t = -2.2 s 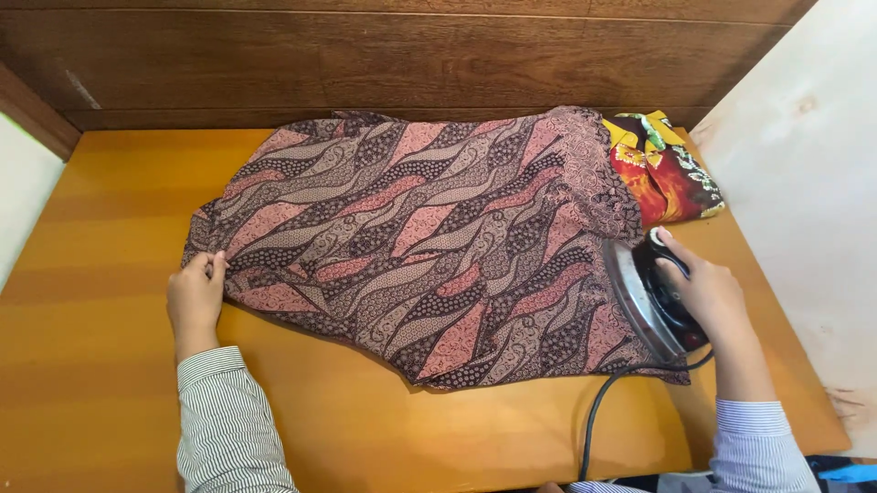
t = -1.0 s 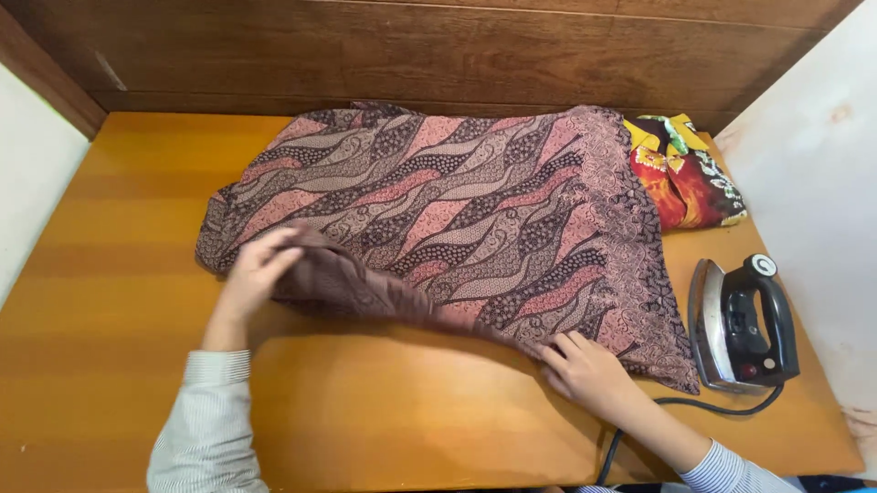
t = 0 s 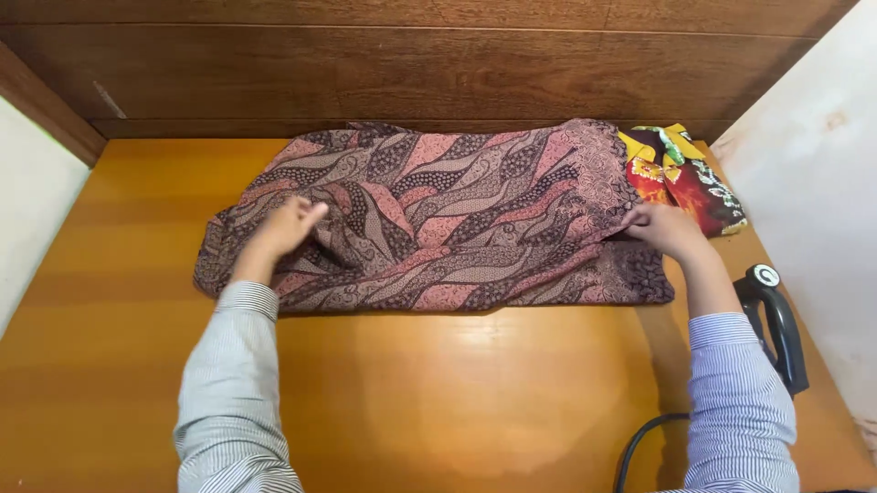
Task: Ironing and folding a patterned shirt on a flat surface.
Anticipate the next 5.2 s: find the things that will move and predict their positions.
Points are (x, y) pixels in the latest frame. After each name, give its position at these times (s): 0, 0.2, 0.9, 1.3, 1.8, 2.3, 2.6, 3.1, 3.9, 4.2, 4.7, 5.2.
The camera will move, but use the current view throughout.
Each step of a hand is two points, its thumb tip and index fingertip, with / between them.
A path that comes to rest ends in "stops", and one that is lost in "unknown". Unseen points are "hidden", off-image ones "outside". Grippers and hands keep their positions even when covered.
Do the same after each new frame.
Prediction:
pink and brown patterned shirt: (441, 223) (439, 224) (432, 213) (439, 213) (441, 218) (433, 233) (432, 235) (432, 235) (428, 236) (430, 234) (430, 235) (428, 219)
black and silver electric iron: (770, 326) (770, 326) (770, 326) (770, 326) (770, 326) (770, 326) (711, 295) (716, 296) (582, 263) (611, 260) (565, 260) (438, 259)
left hand: (325, 206)/(307, 205) (316, 211)/(314, 206) (257, 265)/(236, 263) (231, 288)/(223, 290) (237, 300)/(216, 284) (222, 322)/(227, 304) (224, 313)/(225, 306) (222, 307)/(223, 308) (273, 252)/(260, 255) (269, 253)/(260, 257) (259, 251)/(257, 258) (255, 249)/(256, 259)
right hand: (625, 230)/(621, 222) (638, 218)/(633, 210) (633, 240)/(662, 228) (672, 231)/(663, 231) (679, 234)/(670, 245) (664, 265)/(665, 273) (705, 249)/(741, 219) (731, 253)/(755, 241) (575, 240)/(578, 206) (606, 232)/(614, 202) (550, 254)/(538, 221) (407, 259)/(394, 229)

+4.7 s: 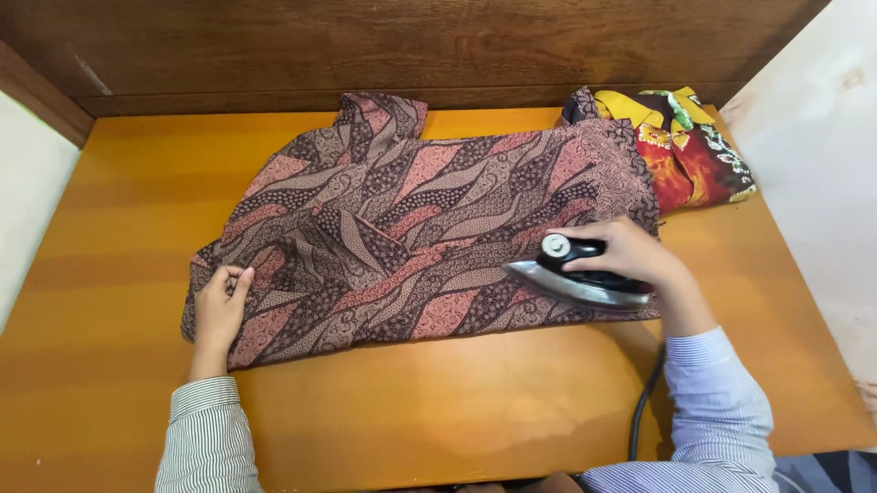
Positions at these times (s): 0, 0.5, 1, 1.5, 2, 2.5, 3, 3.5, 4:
black and silver electric iron: (581, 279) (443, 286) (446, 295) (554, 292) (390, 310) (394, 302) (616, 266) (648, 270) (648, 270)
left hand: (250, 273)/(248, 280) (245, 272)/(248, 281) (248, 272)/(240, 283) (251, 273)/(233, 280) (255, 272)/(235, 272) (253, 276)/(235, 277) (254, 274)/(237, 279) (290, 222)/(281, 214) (360, 224)/(347, 212)
right hand: (564, 273)/(551, 236) (410, 289)/(394, 254) (400, 292)/(392, 272) (522, 280)/(508, 258) (339, 311)/(336, 284) (345, 307)/(343, 281) (594, 239)/(592, 221) (637, 223)/(647, 211) (641, 221)/(647, 210)

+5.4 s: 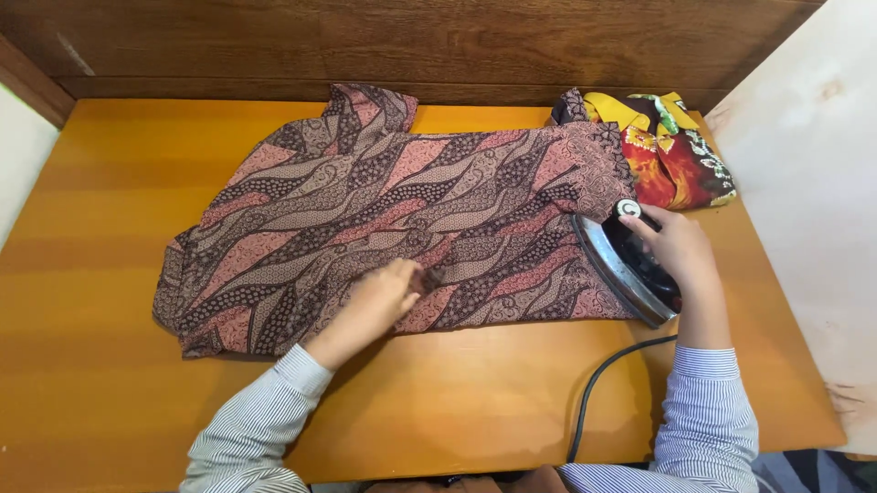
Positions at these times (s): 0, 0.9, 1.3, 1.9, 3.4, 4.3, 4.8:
pink and brown patterned shirt: (410, 233) (408, 235) (410, 231) (407, 233) (402, 231) (397, 220) (404, 212)
black and silver electric iron: (630, 267) (639, 263) (639, 263) (639, 263) (481, 274) (441, 275) (378, 269)
left hand: (415, 302)/(418, 272) (210, 339)/(210, 308) (191, 325)/(185, 313) (190, 332)/(195, 324) (201, 318)/(199, 320) (202, 317)/(182, 309) (206, 318)/(190, 300)
right hand: (624, 219)/(632, 210) (482, 240)/(480, 227) (437, 219)/(438, 213) (425, 320)/(427, 311) (496, 265)/(483, 228) (439, 266)/(415, 227) (364, 257)/(346, 228)

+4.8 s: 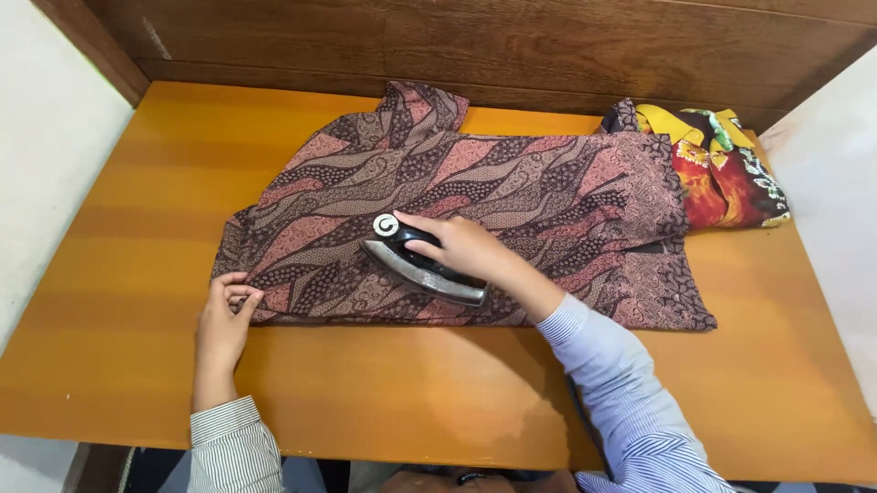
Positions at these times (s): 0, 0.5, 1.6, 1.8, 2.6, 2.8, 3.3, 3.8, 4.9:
pink and brown patterned shirt: (449, 210) (448, 224) (451, 222) (452, 223) (447, 231) (445, 231) (447, 231) (450, 230) (453, 218)
black and silver electric iron: (426, 262) (480, 282) (373, 293) (455, 280) (671, 305) (666, 305) (564, 288) (649, 290) (431, 282)
left hand: (259, 294)/(246, 276) (257, 295)/(244, 283) (258, 301)/(264, 295) (257, 301)/(264, 297) (254, 303)/(262, 300) (253, 306)/(256, 296) (242, 320)/(242, 299) (239, 314)/(240, 310) (248, 311)/(251, 291)
right hand: (413, 249)/(397, 220) (468, 275)/(448, 246) (351, 286)/(330, 264) (437, 275)/(416, 249) (677, 289)/(667, 253) (673, 293)/(660, 255) (561, 275)/(538, 252) (657, 272)/(637, 245) (410, 267)/(412, 251)

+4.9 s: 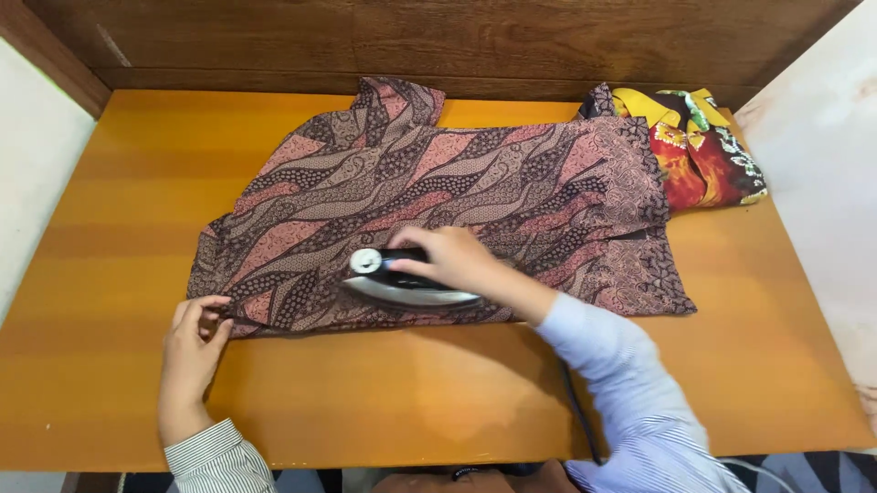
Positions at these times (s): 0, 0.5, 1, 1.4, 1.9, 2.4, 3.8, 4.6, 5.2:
pink and brown patterned shirt: (434, 215) (434, 223) (429, 225) (428, 226) (433, 227) (441, 227) (437, 223) (442, 252) (446, 260)
black and silver electric iron: (414, 282) (302, 312) (495, 270) (599, 272) (693, 294) (750, 306) (768, 294) stops
left hand: (229, 325)/(230, 304) (232, 323)/(229, 311) (227, 324)/(233, 318) (227, 320)/(235, 314) (231, 318)/(238, 313) (227, 319)/(239, 313) (312, 125)/(292, 124) (264, 263)/(263, 256) (257, 284)/(255, 276)
right hand: (392, 269)/(393, 252) (274, 304)/(252, 287) (483, 258)/(460, 242) (601, 255)/(578, 238) (707, 266)/(692, 242) (786, 264)/(785, 254) (594, 128)/(595, 116) (678, 243)/(670, 222) (688, 255)/(691, 234)

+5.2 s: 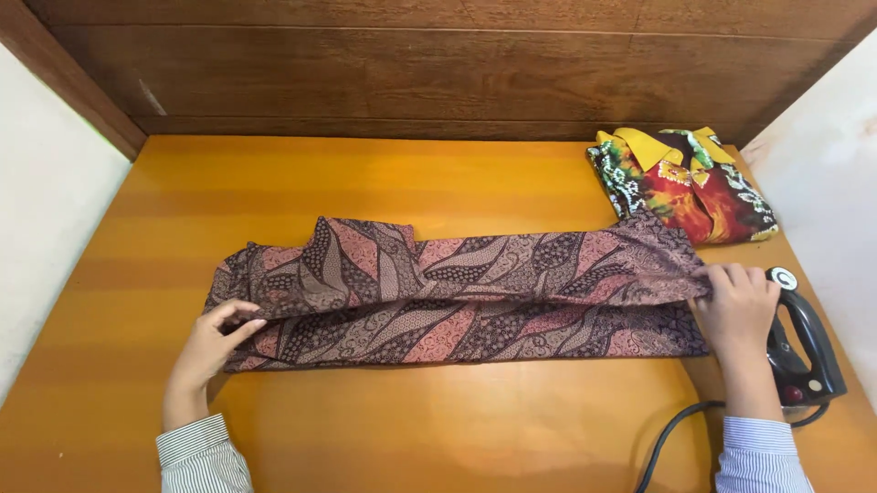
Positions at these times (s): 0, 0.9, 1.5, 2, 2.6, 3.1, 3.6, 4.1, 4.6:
black and silver electric iron: (795, 349) (795, 349) (795, 349) (764, 336) (774, 330) (629, 290) (637, 279) (534, 261) (545, 263)
left hand: (262, 324)/(260, 315) (274, 292)/(269, 266) (271, 295)/(267, 268) (271, 296)/(266, 269) (274, 296)/(268, 269) (275, 296)/(268, 270) (271, 294)/(265, 273) stops
right hand: (701, 295)/(703, 274) (639, 229)/(638, 222) (675, 217)/(675, 203) (752, 267)/(786, 238) (782, 295)/(821, 278) (627, 247)/(629, 216) (623, 238)/(608, 217) (504, 237)/(483, 221) (520, 241)/(501, 224)

